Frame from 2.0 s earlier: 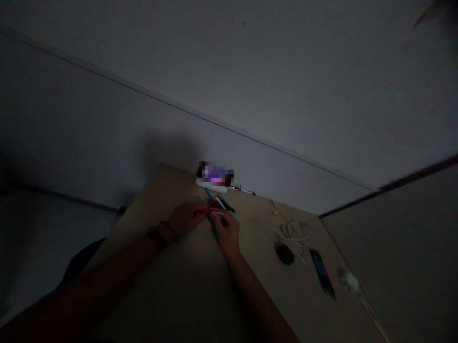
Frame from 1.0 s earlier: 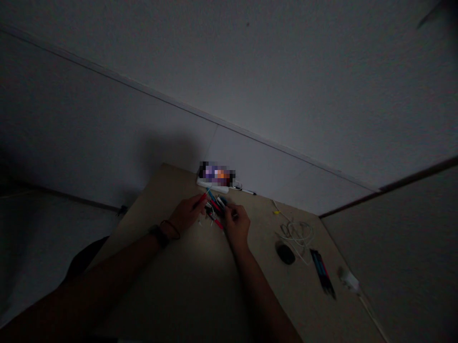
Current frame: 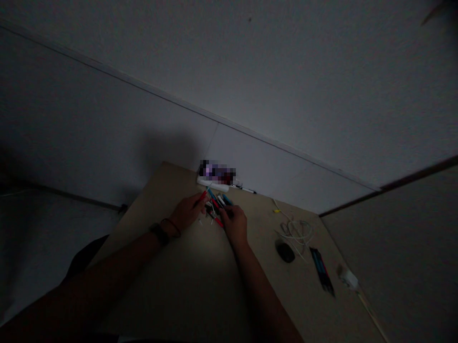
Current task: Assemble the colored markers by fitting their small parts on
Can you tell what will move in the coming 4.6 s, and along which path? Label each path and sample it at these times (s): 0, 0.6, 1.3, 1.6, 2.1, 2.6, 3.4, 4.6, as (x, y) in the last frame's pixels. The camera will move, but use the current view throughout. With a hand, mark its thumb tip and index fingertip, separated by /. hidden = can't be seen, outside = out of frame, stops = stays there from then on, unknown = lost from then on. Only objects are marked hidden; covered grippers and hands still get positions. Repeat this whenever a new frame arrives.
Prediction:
black marker grip sleeve: (227, 210) (227, 210) (229, 209) (230, 209) (230, 208) (233, 206) (238, 199) (233, 211)
right hand: (221, 209)/(222, 210) (223, 208)/(222, 208) (225, 208)/(223, 208) (224, 207)/(223, 208) (224, 206)/(221, 209) (230, 204)/(226, 206) (235, 203)/(234, 201) (231, 204)/(229, 212)

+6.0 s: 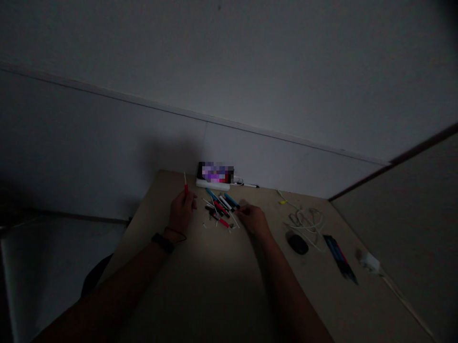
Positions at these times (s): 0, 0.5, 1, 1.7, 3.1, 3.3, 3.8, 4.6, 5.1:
red marker barrel with white refill: (186, 191) (196, 195) (206, 203) (210, 209) (206, 204) (206, 204) (207, 203) (208, 206) (209, 208)
black marker grip sleeve: (242, 209) (245, 206) (242, 207) (246, 207) (237, 204) (237, 204) (237, 204) (238, 200) (241, 198)
left hand: (193, 191)/(196, 200) (203, 196)/(204, 203) (210, 204)/(209, 211) (213, 211)/(213, 213) (212, 204)/(211, 211) (212, 204)/(212, 210) (212, 204)/(212, 210) (213, 208)/(211, 213) (213, 209)/(212, 213)
right hand: (236, 213)/(237, 214) (239, 202)/(236, 202) (231, 202)/(230, 201) (235, 201)/(233, 198) (231, 205)/(234, 194) (232, 203)/(233, 194) (239, 200)/(235, 191) (240, 201)/(239, 196) (243, 199)/(245, 194)

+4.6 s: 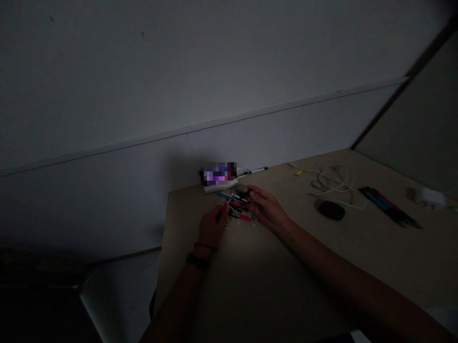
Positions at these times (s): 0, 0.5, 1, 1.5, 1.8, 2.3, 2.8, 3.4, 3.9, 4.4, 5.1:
black marker grip sleeve: (248, 193) (249, 190) (246, 194) (238, 203) stops
right hand: (249, 194)/(247, 188) (252, 191)/(252, 185) (246, 196)/(246, 189) (238, 204)/(236, 198) (238, 205)/(238, 200) (238, 204)/(239, 201) (238, 203)/(239, 201) (240, 202)/(237, 199) (238, 205)/(238, 201) (238, 206)/(237, 202) (239, 209)/(238, 200)

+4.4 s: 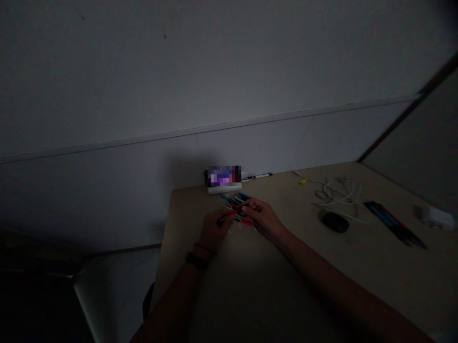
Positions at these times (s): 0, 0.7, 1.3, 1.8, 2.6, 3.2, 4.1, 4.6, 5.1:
red marker barrel with white refill: (228, 216) (228, 216) (229, 216) (229, 216) (228, 217) (227, 215) (225, 212) (222, 210) (219, 210)
black marker grip sleeve: (240, 208) (241, 208) (241, 208) (242, 209) (242, 209) (237, 210) (230, 201) (226, 200) (224, 199)
left hand: (233, 217)/(235, 213) (234, 218)/(237, 215) (233, 217)/(237, 216) (233, 217)/(238, 218) (233, 217)/(237, 217) (232, 215)/(235, 217) (223, 210)/(229, 221) (219, 208)/(224, 222) (217, 206)/(223, 221)
right hand: (241, 209)/(240, 206) (242, 212)/(241, 204) (241, 213)/(239, 206) (241, 212)/(241, 212) (240, 210)/(242, 212) (236, 216)/(236, 217) (234, 218)/(234, 224) (234, 209)/(231, 190) (230, 198)/(229, 179)

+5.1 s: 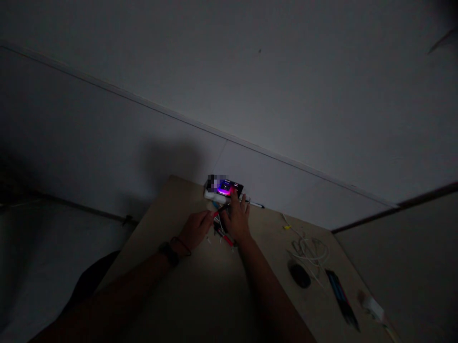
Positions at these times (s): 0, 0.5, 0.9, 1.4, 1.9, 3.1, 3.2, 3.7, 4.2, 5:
red marker barrel with white refill: (213, 215) (214, 214) (214, 218) (215, 216) (215, 216) (207, 205) (207, 206) (207, 205) (208, 206) (211, 209)
black marker grip sleeve: (223, 208) (223, 207) (226, 212) (225, 212) (225, 209) (213, 197) (212, 198) (212, 197) (214, 198) (218, 202)
left hand: (214, 212)/(211, 228) (214, 212)/(212, 225) (218, 218)/(215, 223) (219, 219)/(215, 218) (219, 217)/(216, 217) (209, 202)/(210, 212) (209, 202)/(210, 212) (209, 202)/(210, 212) (212, 205)/(211, 212) (215, 212)/(211, 212)
right hand: (224, 209)/(231, 192) (224, 230)/(218, 223) (220, 233)/(213, 232) (218, 233)/(210, 234) (217, 233)/(210, 233) (223, 176)/(226, 179) (222, 177)/(226, 180) (232, 188)/(233, 194) (225, 230)/(227, 236) (221, 235)/(220, 232)

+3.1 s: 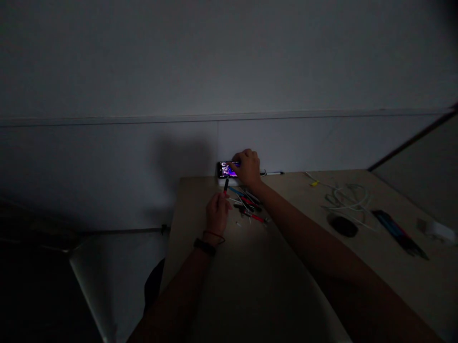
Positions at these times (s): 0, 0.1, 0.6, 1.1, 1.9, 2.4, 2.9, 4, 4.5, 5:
left hand: (224, 191)/(229, 199) (224, 191)/(230, 199) (224, 191)/(229, 199) (228, 193)/(230, 199) (234, 198)/(231, 199) (233, 199)/(231, 199) (233, 198)/(231, 200) (225, 193)/(231, 201) (227, 194)/(232, 202) (229, 195)/(233, 201)
right hand: (229, 160)/(233, 162) (228, 161)/(233, 163) (242, 169)/(246, 174) (250, 211)/(255, 216) (249, 216)/(247, 214) (249, 215)/(247, 213) (248, 215)/(247, 214) (252, 210)/(251, 211) (245, 219)/(241, 218) (263, 199)/(262, 200)

